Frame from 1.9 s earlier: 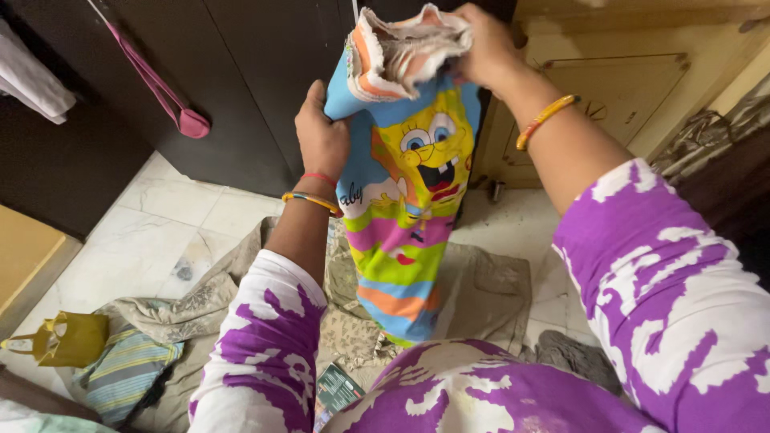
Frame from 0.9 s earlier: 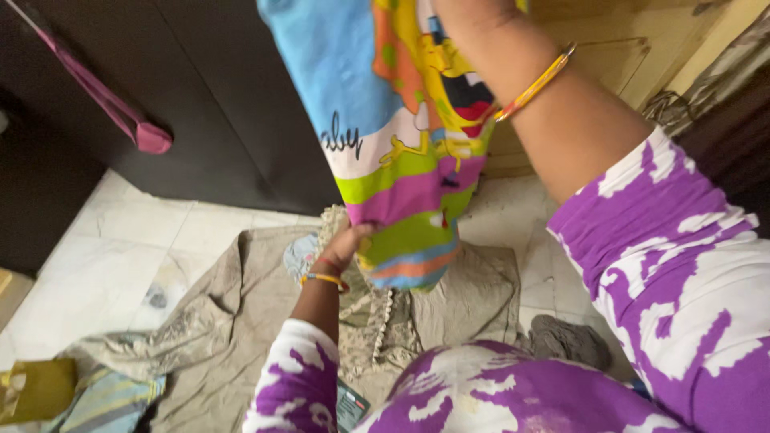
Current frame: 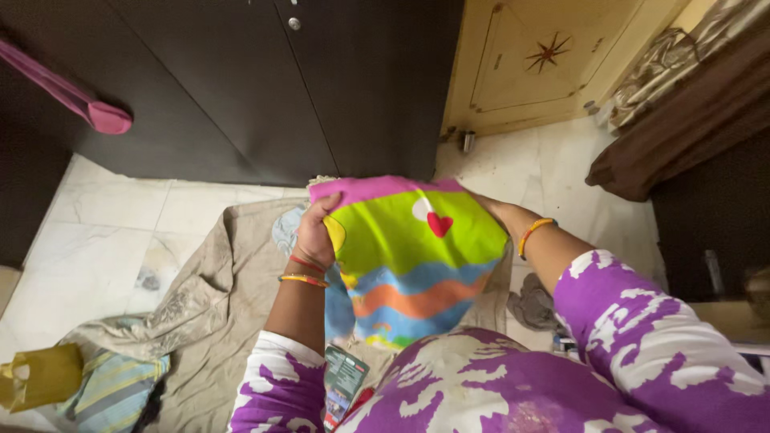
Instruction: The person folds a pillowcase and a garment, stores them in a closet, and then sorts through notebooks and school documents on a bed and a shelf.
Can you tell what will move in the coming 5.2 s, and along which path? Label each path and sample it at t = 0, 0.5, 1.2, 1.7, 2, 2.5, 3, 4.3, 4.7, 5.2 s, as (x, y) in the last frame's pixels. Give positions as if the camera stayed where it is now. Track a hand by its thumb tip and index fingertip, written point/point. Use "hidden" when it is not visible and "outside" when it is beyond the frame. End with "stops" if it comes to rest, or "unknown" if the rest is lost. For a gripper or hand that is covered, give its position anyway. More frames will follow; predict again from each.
colorful striped SpongeBob cloth: (409, 253) (373, 197) (353, 246) (347, 269) (350, 301) (309, 319) (278, 353) outside outside outside
left hand: (332, 196)/(355, 194) (304, 211)/(310, 183) (281, 228)/(213, 192) (275, 252)/(255, 238) (273, 284)/(218, 275) (307, 391)/(230, 400) outside/(282, 415) outside outside unknown
right hand: (455, 179)/(435, 205) (422, 139)/(414, 128) (387, 145)/(380, 132) (343, 168)/(345, 145) (292, 279)/(284, 253) (233, 361)/(207, 332) (114, 332)/(119, 292) outside outside outside

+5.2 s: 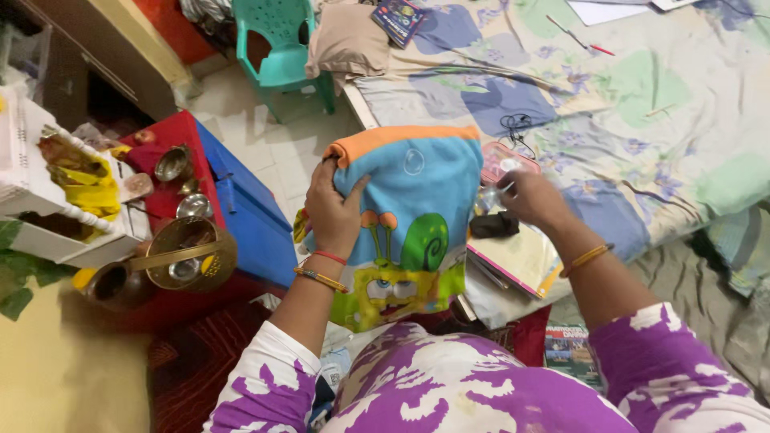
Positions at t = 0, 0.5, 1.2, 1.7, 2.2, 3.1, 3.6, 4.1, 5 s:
colorful striped SpongeBob cloth: (403, 223) (418, 121) (375, 40) outside outside outside outside outside outside
left hand: (369, 174)/(346, 158) (442, 170)/(432, 147) (330, 49)/(316, 53) outside outside outside outside outside outside
right hand: (493, 201)/(497, 194) (442, 119)/(406, 130) (410, 17)/(376, 32) outside outside outside outside outside outside

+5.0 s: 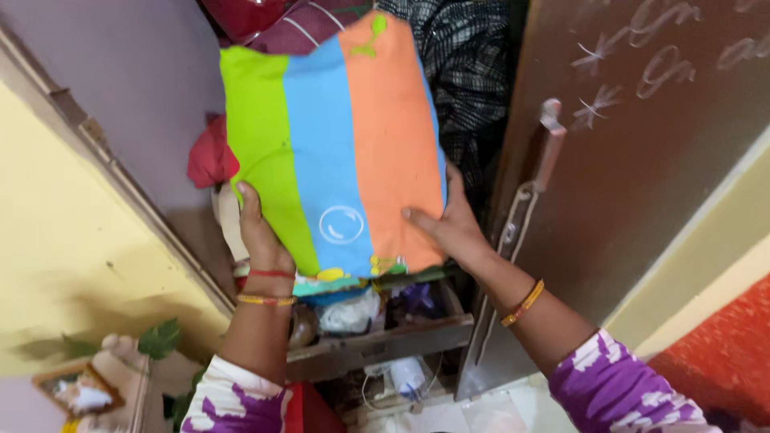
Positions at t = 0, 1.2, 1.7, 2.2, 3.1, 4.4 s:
colorful striped SpongeBob cloth: (334, 156) (325, 128) (407, 106) (407, 106) hidden hidden
left hand: (240, 181)/(271, 159) (325, 169)/(313, 136) (380, 235)/(374, 211) (507, 402)/(489, 378) outside unknown
right hand: (405, 211)/(438, 162) (344, 189)/(349, 150) (397, 258)/(387, 230) (501, 386)/(499, 377) outside unknown

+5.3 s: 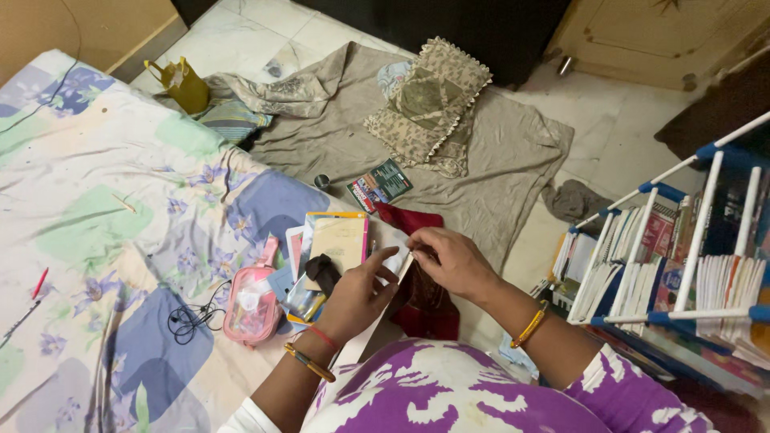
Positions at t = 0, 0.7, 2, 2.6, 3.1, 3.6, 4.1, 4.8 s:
pale blue and white printed pillowcase: (392, 78) (392, 78) (392, 78) (392, 78) (392, 78) (392, 78) (407, 102) (411, 116)
left hand: (393, 289)/(398, 250) (438, 173)/(438, 140) outside outside outside outside outside/(388, 3) (390, 17)/(387, 20)
right hand: (416, 254)/(413, 244) (465, 142)/(465, 134) outside outside outside outside (412, 22)/(413, 17) (408, 33)/(412, 35)

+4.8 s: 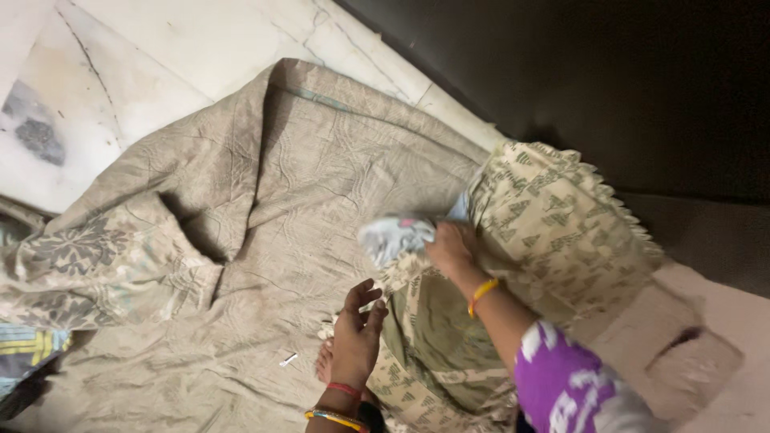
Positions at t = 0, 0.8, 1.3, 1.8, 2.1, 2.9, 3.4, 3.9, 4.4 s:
pale blue and white printed pillowcase: (407, 236) (491, 303) (754, 117) hidden hidden hidden hidden hidden outside
left hand: (379, 306)/(370, 282) (417, 343)/(419, 299) unknown
right hand: (421, 242)/(431, 237) (700, 411)/(622, 365) unknown

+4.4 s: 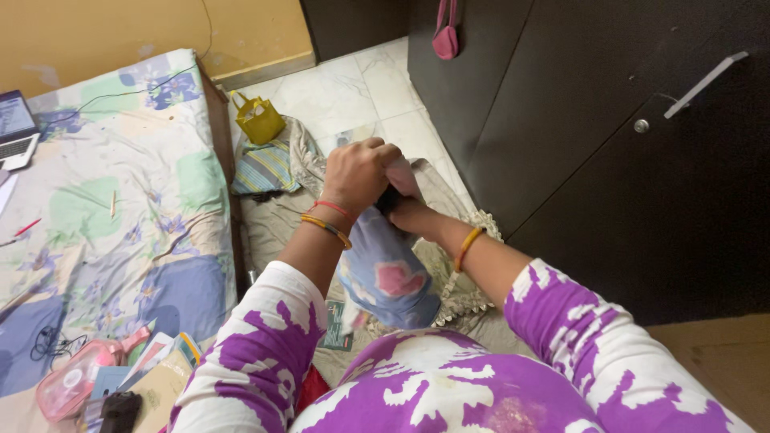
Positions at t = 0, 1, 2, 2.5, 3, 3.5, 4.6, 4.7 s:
pale blue and white printed pillowcase: (385, 259) (437, 214) (335, 193) (343, 221) (316, 227) (353, 228) (341, 242) (326, 252)
left hand: (381, 164)/(395, 159) (353, 181)/(351, 172) (177, 165)/(199, 150) (223, 204)/(219, 197) (172, 211)/(149, 217) (242, 189)/(236, 194) (258, 204)/(253, 185) (256, 212)/(249, 194)
right hand: (387, 207)/(379, 200) (418, 140)/(402, 135) (486, 93)/(431, 100) (436, 103)/(442, 105) (409, 146)/(409, 128) (387, 107)/(396, 113) (312, 142)/(302, 130) (309, 157)/(298, 138)

